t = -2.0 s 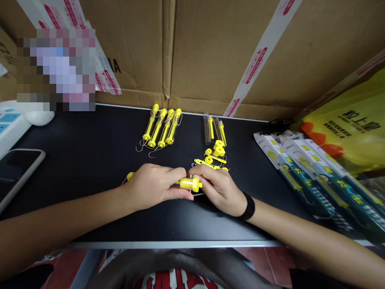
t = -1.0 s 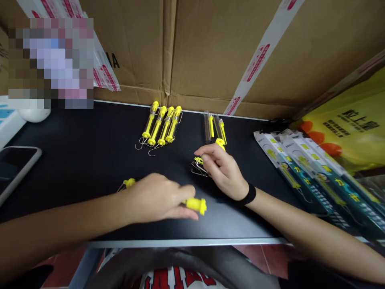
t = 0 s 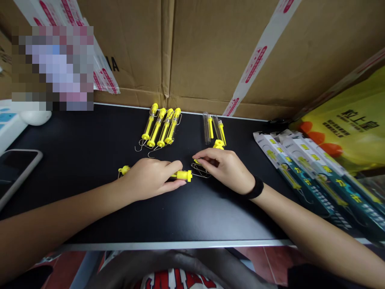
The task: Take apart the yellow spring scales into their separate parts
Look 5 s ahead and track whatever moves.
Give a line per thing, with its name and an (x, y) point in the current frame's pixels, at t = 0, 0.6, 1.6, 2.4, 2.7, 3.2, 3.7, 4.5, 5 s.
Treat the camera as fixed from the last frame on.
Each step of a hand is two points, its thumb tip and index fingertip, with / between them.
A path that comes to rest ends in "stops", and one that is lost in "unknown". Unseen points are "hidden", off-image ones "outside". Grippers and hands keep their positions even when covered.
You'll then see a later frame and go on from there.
yellow spring scale rod with metal spring: (150, 173) (151, 173) (152, 173) (151, 172) (150, 171) (148, 170) (147, 170) (145, 169) (140, 165)
yellow cylindrical top cap: (185, 175) (185, 176) (187, 177) (191, 174) (195, 169) (197, 166) (198, 164) (202, 162) (194, 185)
clear plastic tube: (156, 173) (157, 174) (158, 174) (157, 173) (156, 171) (155, 170) (154, 170) (152, 168) (148, 165)
flat yellow slotted adjuster piece: hidden hidden hidden hidden (181, 171) (182, 169) (182, 168) (179, 168) (173, 165)
yellow round bottom cap: (126, 170) (125, 170) (127, 171) (126, 171) (126, 170) (124, 170) (124, 171) (123, 168) (120, 165)
left hand: (182, 181)/(173, 173) (182, 181)/(174, 174) (182, 181)/(181, 173) (181, 180)/(187, 168) (182, 178)/(187, 164) (181, 175)/(186, 162) (181, 174)/(185, 161) (178, 172)/(180, 162) (174, 169)/(176, 161)
right hand: (199, 161)/(193, 159) (198, 163)/(191, 161) (188, 186)/(190, 175) (193, 180)/(194, 173) (196, 175)/(197, 170) (197, 172)/(197, 167) (199, 170)/(199, 166) (203, 163)/(202, 166) (191, 187)/(199, 184)

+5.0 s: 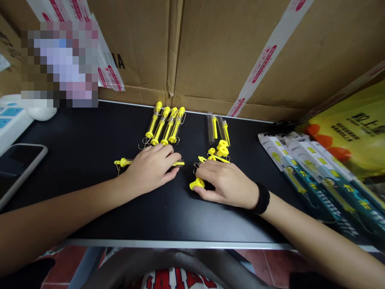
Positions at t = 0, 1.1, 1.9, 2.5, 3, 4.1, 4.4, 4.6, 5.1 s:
yellow cylindrical top cap: (197, 185) (203, 170) (204, 168) (199, 175) (198, 174) (194, 179) (194, 178) (195, 177) (195, 173)
left hand: (177, 168)/(179, 160) (187, 180)/(197, 175) (188, 185)/(186, 181) (191, 222)/(180, 208) (193, 229)/(184, 212) (195, 228)/(188, 212) (197, 228)/(186, 213) (195, 202)/(186, 197) (192, 182)/(185, 177)
right hand: (194, 187)/(202, 184) (205, 164)/(210, 176) (205, 168)/(208, 173) (199, 176)/(204, 178) (200, 172)/(202, 179) (195, 174)/(201, 186) (196, 171)/(204, 185) (197, 170)/(204, 185) (198, 172)/(199, 177)

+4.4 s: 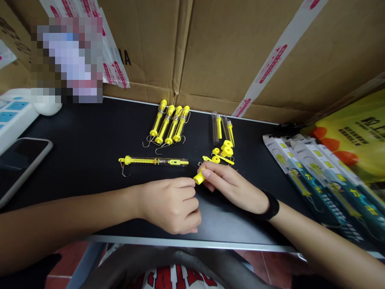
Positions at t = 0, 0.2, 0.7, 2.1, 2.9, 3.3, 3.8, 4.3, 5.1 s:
yellow spring scale rod with metal spring: (147, 161) (147, 161) (147, 161) (147, 161) (147, 161) (146, 161) (155, 165) (173, 161) (173, 162)
yellow cylindrical top cap: (200, 177) (201, 176) (201, 173) (241, 152) stops
clear plastic tube: (155, 161) (155, 161) (155, 161) (155, 161) (155, 161) (155, 162) (170, 165) (206, 156) (221, 144)
flat yellow slotted adjuster piece: (177, 162) (177, 162) hidden hidden hidden (180, 163) (189, 166) (211, 156) (210, 149)
small metal coil spring: hidden hidden hidden (195, 173) (199, 178) (223, 161) hidden hidden hidden
yellow round bottom cap: (128, 161) (128, 161) (128, 161) (128, 161) (128, 161) (128, 160) (135, 163) hidden hidden
left hand: (201, 228)/(190, 212) (200, 202)/(191, 196) (196, 181)/(190, 176) (189, 176)/(188, 176) (194, 181)/(194, 178) (181, 166)/(184, 160) (184, 169)/(187, 164) (188, 166)/(193, 154) (189, 162)/(194, 151)
right hand: (202, 171)/(208, 184) (203, 169)/(209, 185) (203, 172)/(203, 177) (240, 154)/(242, 152) (211, 177)/(204, 174) (224, 162)/(225, 162) (204, 176)/(201, 163) (219, 160)/(215, 156) (254, 132)/(244, 140)

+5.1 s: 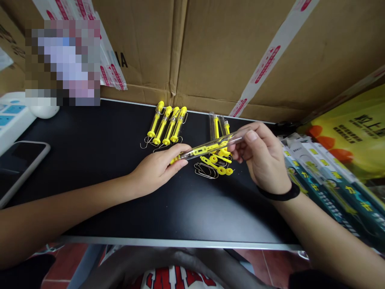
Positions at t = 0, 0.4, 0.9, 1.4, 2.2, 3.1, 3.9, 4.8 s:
yellow spring scale rod with metal spring: (170, 163) (169, 164) (172, 165) (172, 166) (171, 167) (176, 173) (173, 172) (175, 176)
clear plastic tube: (217, 144) (224, 142) (229, 142) (253, 121) (235, 132) stops
flat yellow slotted adjuster piece: (206, 149) (205, 150) (205, 153) (202, 166) (194, 171) (197, 179) (204, 170) (198, 173)
left hand: (186, 162)/(191, 151) (188, 165)/(191, 156) (189, 166)/(191, 158) (190, 166)/(190, 167) (189, 167)/(190, 167) (189, 178)/(188, 168) (187, 170)/(190, 171) (190, 177)/(190, 177)
right hand: (248, 132)/(239, 139) (226, 147)/(225, 136) (220, 150)/(210, 144) (245, 125)/(248, 118) (240, 126)/(236, 126) (199, 185)/(197, 167) (199, 176)/(197, 168) (200, 176)/(200, 178)

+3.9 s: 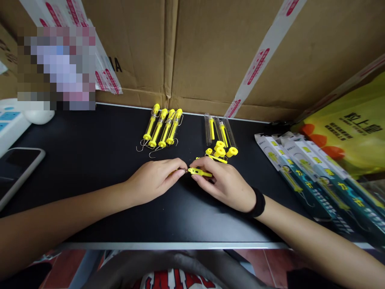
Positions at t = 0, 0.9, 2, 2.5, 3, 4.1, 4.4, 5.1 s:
flat yellow slotted adjuster piece: (199, 172) (193, 175) (191, 183) (194, 182) (194, 180) (197, 180) (199, 185) (201, 178)
left hand: (183, 172)/(185, 173) (185, 179)/(185, 179) (185, 183)/(183, 183) (184, 182)/(184, 183) (182, 182)/(184, 183) (184, 182)/(182, 182) (184, 182)/(181, 180) (184, 176)/(185, 173)
right hand: (194, 177)/(193, 170) (195, 178)/(196, 180) (192, 184)/(198, 192) (193, 185)/(197, 189) (194, 183)/(199, 189) (196, 184)/(198, 183) (193, 186)/(198, 188) (195, 180)/(198, 182)

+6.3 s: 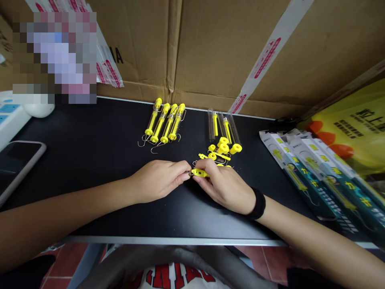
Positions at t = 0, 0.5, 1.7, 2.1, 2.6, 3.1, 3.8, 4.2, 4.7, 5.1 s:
yellow spring scale rod with metal spring: (171, 173) (171, 172) (174, 172) (173, 173) (194, 168) (209, 148) (164, 184) (172, 180) (175, 175) (174, 182)
flat yellow slotted adjuster piece: (200, 173) (196, 172) (212, 157) (211, 158) (210, 163) (209, 170) hidden hidden hidden hidden
yellow round bottom cap: hidden hidden hidden hidden (183, 167) (187, 140) (177, 164) (181, 176) hidden hidden
metal weighing hook: hidden hidden hidden hidden hidden hidden (193, 167) (191, 177) (196, 171) (201, 180)
left hand: (188, 176)/(184, 179) (186, 174)/(184, 175) (188, 176)/(187, 172) (183, 177)/(189, 166) (182, 175)/(198, 154) (178, 152)/(178, 133) (186, 170)/(189, 166) (187, 186)/(199, 162) (187, 178)/(200, 164) (190, 186)/(192, 183)
right hand: (196, 177)/(196, 171) (196, 175)/(197, 180) (210, 159)/(213, 161) (209, 159)/(211, 158) (201, 174)/(205, 180) (226, 158)/(227, 166) (198, 197)/(199, 178) (192, 186)/(191, 174) (198, 179)/(198, 180) (205, 169)/(210, 166)

